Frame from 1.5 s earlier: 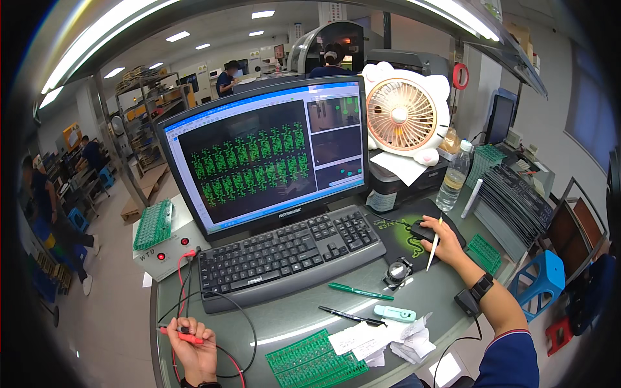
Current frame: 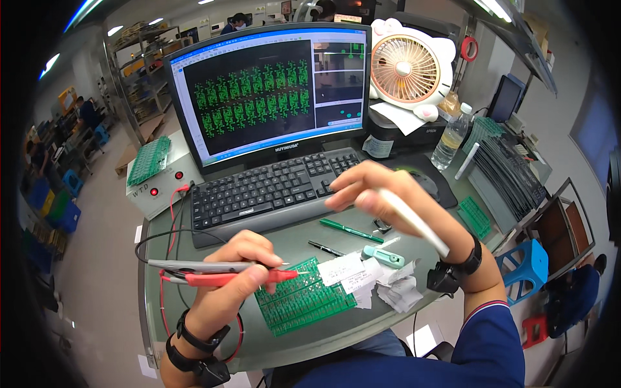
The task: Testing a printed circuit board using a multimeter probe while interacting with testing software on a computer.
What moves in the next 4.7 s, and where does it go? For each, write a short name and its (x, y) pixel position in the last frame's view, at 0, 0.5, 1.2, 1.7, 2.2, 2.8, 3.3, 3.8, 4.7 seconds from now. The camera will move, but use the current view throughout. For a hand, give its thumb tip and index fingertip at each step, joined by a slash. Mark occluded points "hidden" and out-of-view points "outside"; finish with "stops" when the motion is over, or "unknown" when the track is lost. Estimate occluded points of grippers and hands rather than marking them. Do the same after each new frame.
red test probe: (228, 279) (271, 300) (270, 305) (270, 302) (272, 306) (232, 238) (236, 243) (215, 235) (206, 232)
gray test probe: (218, 267) (258, 287) (257, 293) (257, 291) (260, 294) (214, 228) (218, 229) (204, 222) (198, 219)
white pen-shaped tool: (412, 219) (406, 177) (366, 177) (371, 180) (367, 178) (393, 182) (392, 184) (402, 211) (349, 263)
left hand: (259, 268)/(275, 263) (309, 305)/(321, 296) (309, 308)/(320, 300) (310, 306)/(320, 300) (313, 308)/(325, 300) (244, 224)/(261, 226) (248, 229)/(261, 228) (220, 214)/(249, 216) (203, 208)/(241, 217)
right hand: (352, 209)/(340, 193) (372, 153)/(368, 156) (349, 163)/(353, 162) (354, 164)/(361, 164) (351, 165)/(352, 164) (374, 164)/(375, 165) (371, 167)/(371, 165) (363, 204)/(360, 197) (319, 273)/(311, 255)

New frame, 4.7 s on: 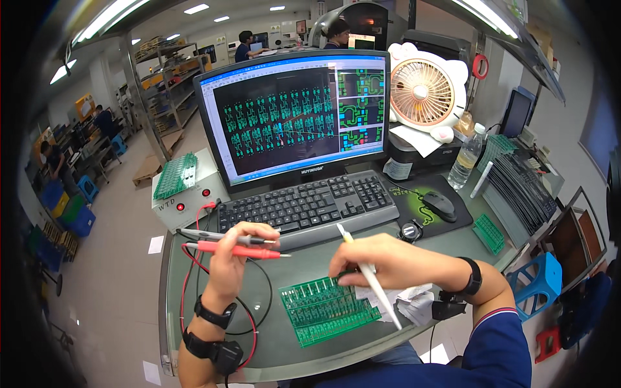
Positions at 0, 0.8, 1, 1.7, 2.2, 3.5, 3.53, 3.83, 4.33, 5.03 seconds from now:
red test probe: (236, 250) (252, 294) (243, 296) (255, 304) (258, 309) (259, 306) (258, 306) (260, 304) (261, 304) (257, 297)
gray test probe: (228, 238) (243, 278) (232, 277) (358, 239) (382, 248) (384, 250) (384, 251) (379, 260) (374, 271) (372, 283)
white pen-shaped tool: (373, 279) (337, 265) (294, 291) (409, 247) (419, 253) (411, 261) (412, 262) (404, 271) (397, 281) (393, 292)
left hand: (234, 228)/(270, 237) (279, 289)/(292, 295) (277, 293)/(286, 287) (280, 298)/(288, 300) (281, 303)/(288, 302) (282, 301)/(289, 303) (282, 301)/(289, 302) (279, 300)/(286, 302) (283, 298)/(289, 301) (281, 295)/(290, 302)
right hand: (345, 289)/(337, 272) (302, 278)/(301, 253) (262, 297)/(270, 273) (353, 242)/(354, 247) (364, 259)/(375, 249) (360, 272)/(373, 261) (360, 273)/(373, 262) (357, 281)/(368, 268) (349, 297)/(360, 279) (348, 306)/(360, 291)

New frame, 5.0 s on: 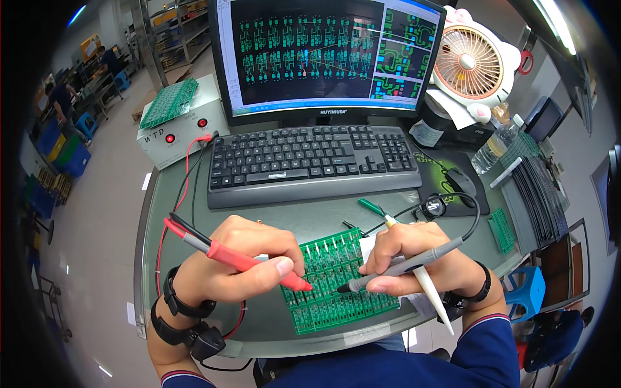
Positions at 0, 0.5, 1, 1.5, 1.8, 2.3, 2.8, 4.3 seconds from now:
red test probe: (250, 266) (254, 276) (249, 267) (250, 269) (250, 267) (236, 248) (247, 275) (254, 270)
gray test probe: (403, 267) (406, 270) (406, 274) (407, 273) (403, 271) (233, 190) (252, 242) (269, 241)
white pen-shaped tool: (426, 284) (425, 285) (425, 289) (424, 286) (424, 285) (282, 247) (392, 222) (412, 313)
green marker: (376, 210) (376, 210) (376, 210) (376, 210) (376, 210) (375, 210) (375, 210) (421, 294)
left hand: (284, 268)/(291, 275) (291, 280)/(286, 269) (289, 268)/(279, 256) (288, 271)/(280, 259) (287, 276)/(281, 263) (276, 255)/(281, 232) (285, 274)/(292, 282) (295, 262)/(277, 305)
right hand: (367, 292)/(385, 274) (366, 294)/(385, 276) (365, 294)/(386, 280) (368, 297)/(386, 279) (366, 295)/(384, 277) (253, 231)/(274, 209) (390, 218)/(393, 204) (361, 314)/(375, 299)

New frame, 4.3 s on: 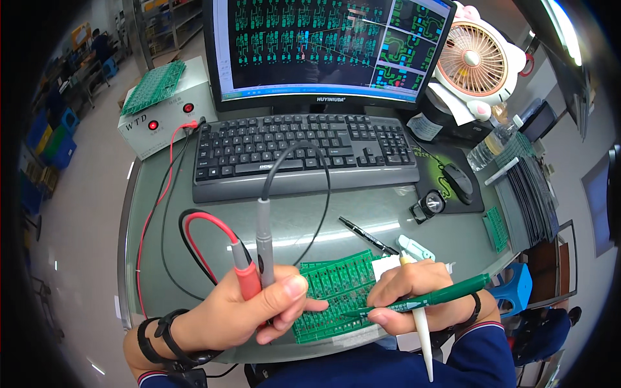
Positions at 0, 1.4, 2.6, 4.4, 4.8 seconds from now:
red test probe: (249, 281) (254, 287) (255, 295) (280, 314) (299, 318)
gray test probe: (265, 247) (273, 254) (280, 263) (303, 297) (311, 295)
white pen-shaped tool: (420, 320) (415, 320) (474, 270) (466, 248) (435, 291)
green marker: (427, 299) (420, 300) (424, 234) (410, 223) (410, 223)
green circuit board panel with paper tag: (342, 296) (341, 298) (359, 306) (360, 293) (371, 287)
mint green utility cutter: (415, 249) (415, 249) hidden (416, 247) (430, 229)
left hand: (297, 272)/(277, 318) (303, 280)/(287, 324) (313, 298)/(301, 327) (330, 321)/(354, 321) (346, 317)/(347, 327)
right hand: (367, 322)/(381, 307) (362, 318)/(377, 303) (414, 243)/(407, 234) (441, 223)/(437, 223) (425, 288)/(424, 273)

